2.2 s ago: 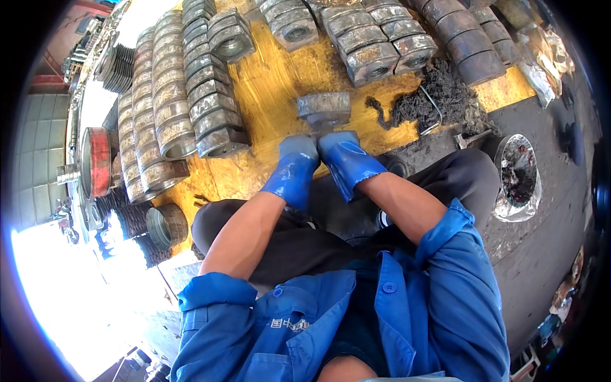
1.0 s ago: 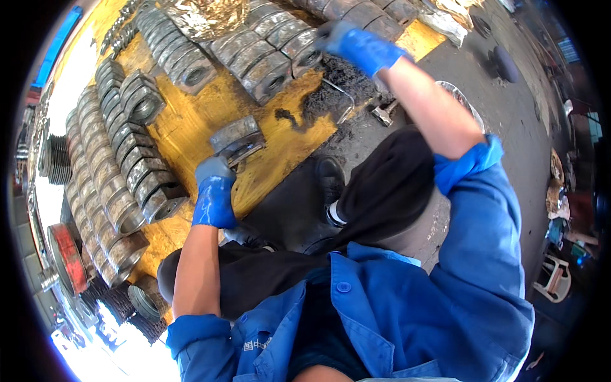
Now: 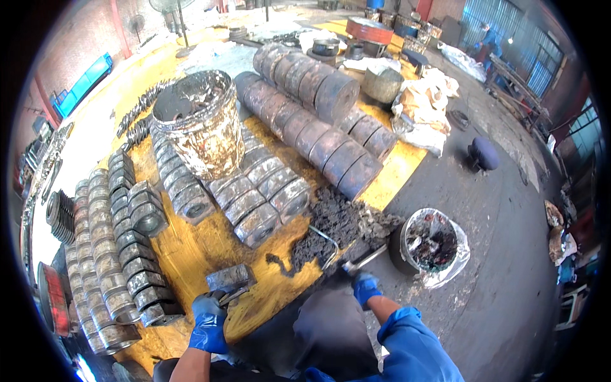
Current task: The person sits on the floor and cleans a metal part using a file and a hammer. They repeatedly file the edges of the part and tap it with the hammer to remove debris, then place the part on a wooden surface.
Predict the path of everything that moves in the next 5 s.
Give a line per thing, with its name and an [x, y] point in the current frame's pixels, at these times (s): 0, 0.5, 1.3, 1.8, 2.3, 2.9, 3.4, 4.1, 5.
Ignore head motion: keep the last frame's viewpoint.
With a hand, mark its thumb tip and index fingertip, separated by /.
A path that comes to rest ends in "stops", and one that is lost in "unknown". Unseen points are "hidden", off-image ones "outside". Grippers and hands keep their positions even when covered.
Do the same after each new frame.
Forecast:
metal hammer: [357, 265] [353, 265] [351, 267] [331, 189] [221, 336] [224, 335] [242, 331] [254, 336] [253, 315]
long thin steel pin: [235, 295] [239, 295] [228, 290] [235, 289] [243, 289] [252, 292] [255, 297] stops
right hand: [355, 292]/[357, 285] [344, 263]/[340, 257] [369, 275]/[367, 270] [326, 194]/[336, 178] [256, 316]/[256, 311] [260, 330]/[257, 319] [267, 311]/[261, 307] [267, 322]/[262, 318] [266, 315]/[266, 309]

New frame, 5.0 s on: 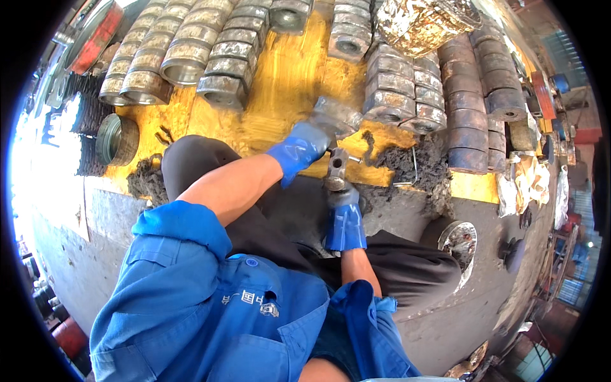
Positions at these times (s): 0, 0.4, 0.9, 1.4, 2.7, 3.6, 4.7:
square metal block with round bore: [337, 117] [337, 117] [337, 117] [337, 117] [337, 117] [334, 119] [334, 137]
metal hammer: [337, 167] [343, 166] [336, 165] [369, 181] [437, 195] stops
long thin steel pin: [348, 158] [329, 155] [346, 160] [332, 158] hidden [449, 127] [436, 120]
left hand: [321, 140]/[324, 138] [314, 146]/[317, 145] [318, 142]/[322, 142] [310, 137]/[309, 137] [319, 161]/[317, 155] [316, 110]/[310, 99] [346, 134]/[347, 133]
right hand: [324, 177]/[327, 174] [345, 174]/[333, 167] [321, 174]/[324, 173] [369, 162]/[366, 168] [332, 168]/[332, 158] [426, 123]/[417, 118] [418, 120]/[414, 114]

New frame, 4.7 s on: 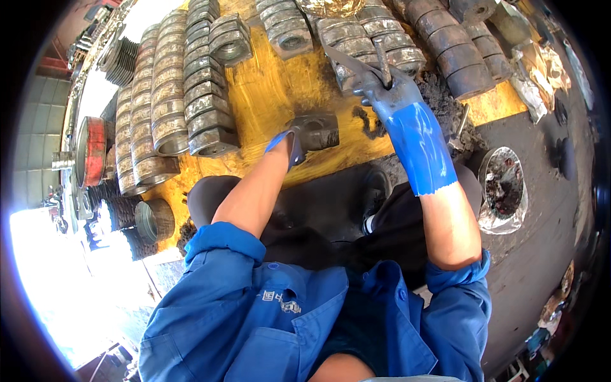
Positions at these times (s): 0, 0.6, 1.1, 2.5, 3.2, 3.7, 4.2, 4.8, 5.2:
square metal block with round bore: [316, 132] [307, 130] [304, 130] stops
long flat metal file blade: [351, 63] [346, 67] [345, 66] [335, 70] [337, 66] [347, 68] [337, 67] [324, 33] [272, 63]
long thin steel pin: [383, 64] [377, 67] [376, 66] [346, 70] [349, 72] [360, 68] [365, 63] [396, 82] [343, 100]
thin metal ring: hidden hidden hidden hidden hidden hidden hidden [244, 95] [227, 76]
left hand: [327, 122]/[330, 120] [289, 131]/[287, 128] [289, 126]/[284, 121] [302, 136]/[300, 133] [304, 128]/[301, 131] [313, 133]/[310, 129] [299, 138]/[293, 130] [234, 94]/[237, 94] [218, 80]/[226, 75]
right hand: [361, 77]/[358, 73] [356, 79]/[354, 75] [360, 79]/[363, 75] [353, 88]/[356, 81] [355, 88]/[356, 80] [354, 82]/[354, 74] [359, 74]/[354, 70] [358, 69]/[350, 58] [324, 113]/[322, 83]

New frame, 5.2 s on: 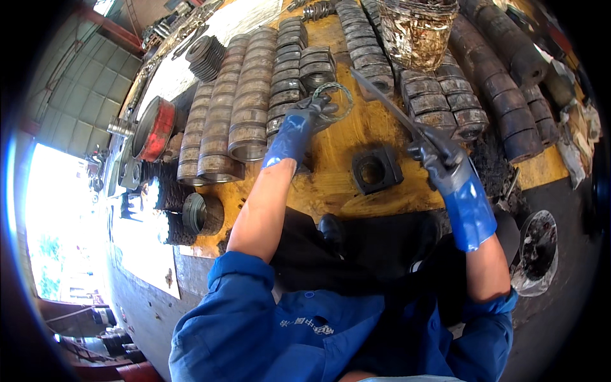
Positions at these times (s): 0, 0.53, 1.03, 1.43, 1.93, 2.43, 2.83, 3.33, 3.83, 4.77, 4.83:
long flat metal file blade: [386, 102] [372, 125] [380, 132] [385, 128] [389, 125] [386, 129] [389, 128] [396, 133] [384, 132] [375, 125] [384, 112]
long thin steel pin: [434, 145] [420, 183] [422, 181] [430, 166] [435, 156] [430, 164] [433, 161] [451, 155] [447, 157] [436, 160] [439, 157]
thin metal ring: [331, 101] [343, 118] [346, 128] [344, 121] [341, 109] [340, 104] [341, 104] [349, 107] [344, 100] [342, 90] [337, 88]
left hand: [324, 103]/[330, 101] [336, 114]/[333, 117] [343, 121]/[337, 122] [342, 112]/[335, 111] [335, 103]/[334, 101] [334, 101]/[335, 93] [336, 102]/[338, 93] [343, 106]/[344, 95] [332, 97]/[335, 89] [324, 91]/[334, 83] [321, 90]/[331, 82]
right hand: [420, 152]/[419, 128] [418, 160]/[406, 141] [424, 162]/[410, 142] [427, 161]/[415, 140] [424, 144]/[415, 139] [412, 152]/[408, 148] [413, 147]/[410, 148] [431, 137]/[425, 141] [431, 136]/[424, 142] [426, 129]/[410, 139] [432, 127]/[416, 135]

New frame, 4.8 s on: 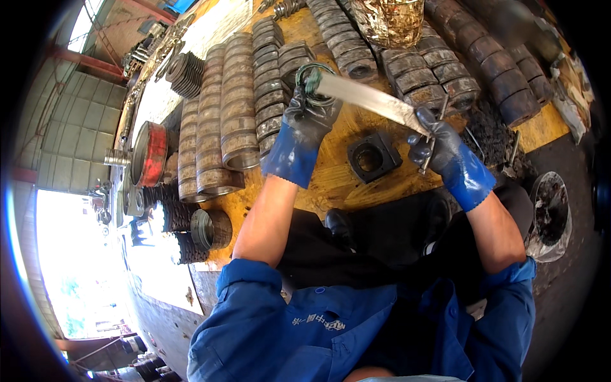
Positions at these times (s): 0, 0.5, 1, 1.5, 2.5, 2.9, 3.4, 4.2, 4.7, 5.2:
long flat metal file blade: [368, 98] [361, 112] [367, 92] [364, 109] [380, 101] [399, 72] [568, 156] [531, 230] [539, 229] [520, 240]
long thin steel pin: [433, 136] [428, 139] [430, 143] [423, 147] [441, 143] [457, 135] [571, 180] [525, 246] [530, 260] [497, 270]
thin metal ring: [316, 82] [296, 82] [289, 82] [290, 81] [314, 89] [340, 105] [332, 101] [335, 111] [347, 114] [320, 95]
left hand: [300, 87]/[309, 76] [280, 86]/[286, 73] [279, 82]/[290, 69] [278, 80]/[284, 70] [304, 86]/[312, 78] [336, 102]/[340, 92] [332, 105]/[335, 94] [324, 109]/[326, 99] [337, 111]/[341, 102] [300, 91]/[308, 82]
right hand: [421, 105]/[406, 117] [411, 109]/[400, 121] [424, 108]/[407, 119] [414, 115]/[399, 128] [434, 112]/[415, 121] [459, 101]/[440, 106] [579, 161]/[574, 157] [526, 247]/[530, 237] [535, 250]/[529, 248] [509, 258]/[509, 256]

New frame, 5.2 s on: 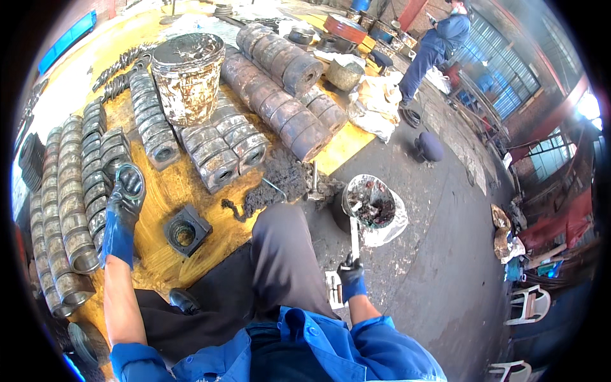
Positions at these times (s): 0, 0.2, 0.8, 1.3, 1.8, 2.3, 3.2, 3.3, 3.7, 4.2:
long flat metal file blade: [354, 238] [351, 236] [191, 123] [138, 179] [134, 191] [133, 195] [170, 201] [173, 202] [189, 195] [195, 202]
long thin steel pin: [349, 270] [351, 268] [236, 177] [193, 220] [187, 230] [187, 240] [232, 217] [234, 216] [246, 208] [250, 213]
thin metal ring: [129, 181] [113, 173] [101, 180] [96, 174] [96, 176] [101, 181] [137, 211] [139, 208] [145, 201] [156, 208]
left hand: [113, 180]/[119, 170] [112, 178]/[116, 165] [94, 187]/[98, 169] [99, 173]/[108, 155] [119, 167]/[124, 155] [107, 170]/[115, 157] [124, 204]/[128, 191] [123, 206]/[129, 193] [136, 204]/[139, 191] [148, 210]/[155, 197]
right hand: [354, 256]/[352, 255] [363, 258]/[360, 256] [232, 143]/[209, 149] [175, 205]/[168, 204] [164, 218]/[157, 218] [173, 221]/[160, 224] [214, 199]/[205, 212] [218, 194]/[208, 207] [233, 193]/[221, 205] [232, 197]/[223, 209]

